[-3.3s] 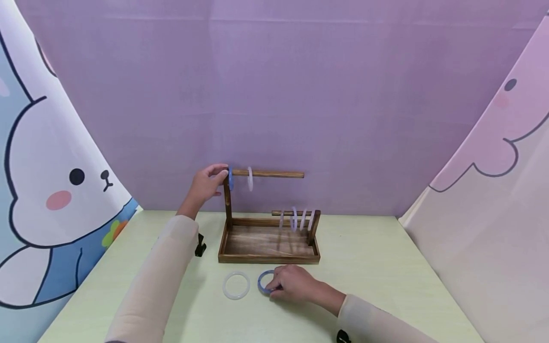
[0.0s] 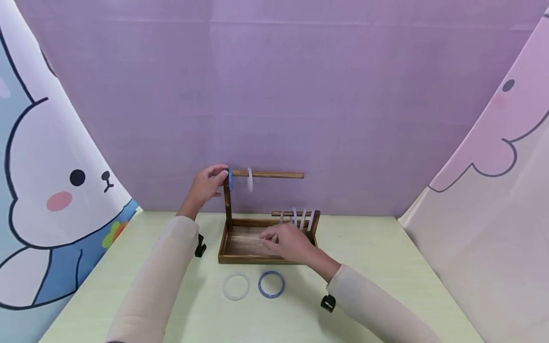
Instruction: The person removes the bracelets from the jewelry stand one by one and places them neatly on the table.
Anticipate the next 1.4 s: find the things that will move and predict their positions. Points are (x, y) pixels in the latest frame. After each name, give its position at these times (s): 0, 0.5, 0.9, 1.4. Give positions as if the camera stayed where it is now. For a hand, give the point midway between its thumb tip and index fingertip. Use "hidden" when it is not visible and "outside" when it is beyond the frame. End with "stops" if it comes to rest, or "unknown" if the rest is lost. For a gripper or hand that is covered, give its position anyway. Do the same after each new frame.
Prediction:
right hand: (259, 242) (254, 226) (255, 207) (254, 194)

